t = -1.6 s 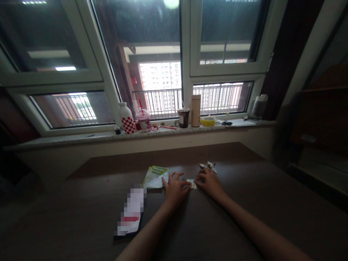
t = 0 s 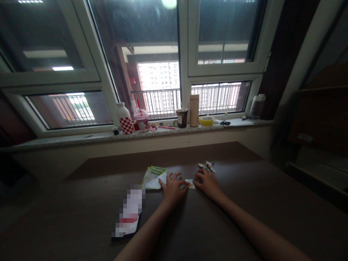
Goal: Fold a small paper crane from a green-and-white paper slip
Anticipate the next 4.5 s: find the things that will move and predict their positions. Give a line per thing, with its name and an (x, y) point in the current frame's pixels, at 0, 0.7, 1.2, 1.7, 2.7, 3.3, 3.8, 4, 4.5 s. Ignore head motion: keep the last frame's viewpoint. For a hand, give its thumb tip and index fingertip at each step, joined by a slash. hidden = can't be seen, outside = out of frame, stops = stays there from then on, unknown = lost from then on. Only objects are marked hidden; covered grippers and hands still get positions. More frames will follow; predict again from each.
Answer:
right hand: (194, 181)/(195, 180) (192, 187)/(195, 181) (195, 183)/(195, 185) (193, 186)/(193, 187) (193, 180)/(192, 180) (193, 183)/(192, 183) (192, 182)/(193, 181) (192, 183)/(192, 182) (194, 188)/(192, 182)

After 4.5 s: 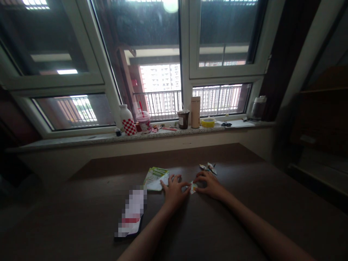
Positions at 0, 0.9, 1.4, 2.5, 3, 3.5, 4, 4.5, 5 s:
small green-and-white folded paper slip: (194, 188) (193, 186) (194, 187) (192, 185) (192, 184) (193, 181) (193, 183) stops
right hand: (196, 189)/(194, 183) (196, 188)/(195, 188) (196, 183)/(193, 182) (195, 190)/(192, 184) (195, 184)/(193, 184) (196, 180)/(197, 183) (196, 185)/(193, 179) (196, 189)/(192, 185) (198, 187)/(194, 185)

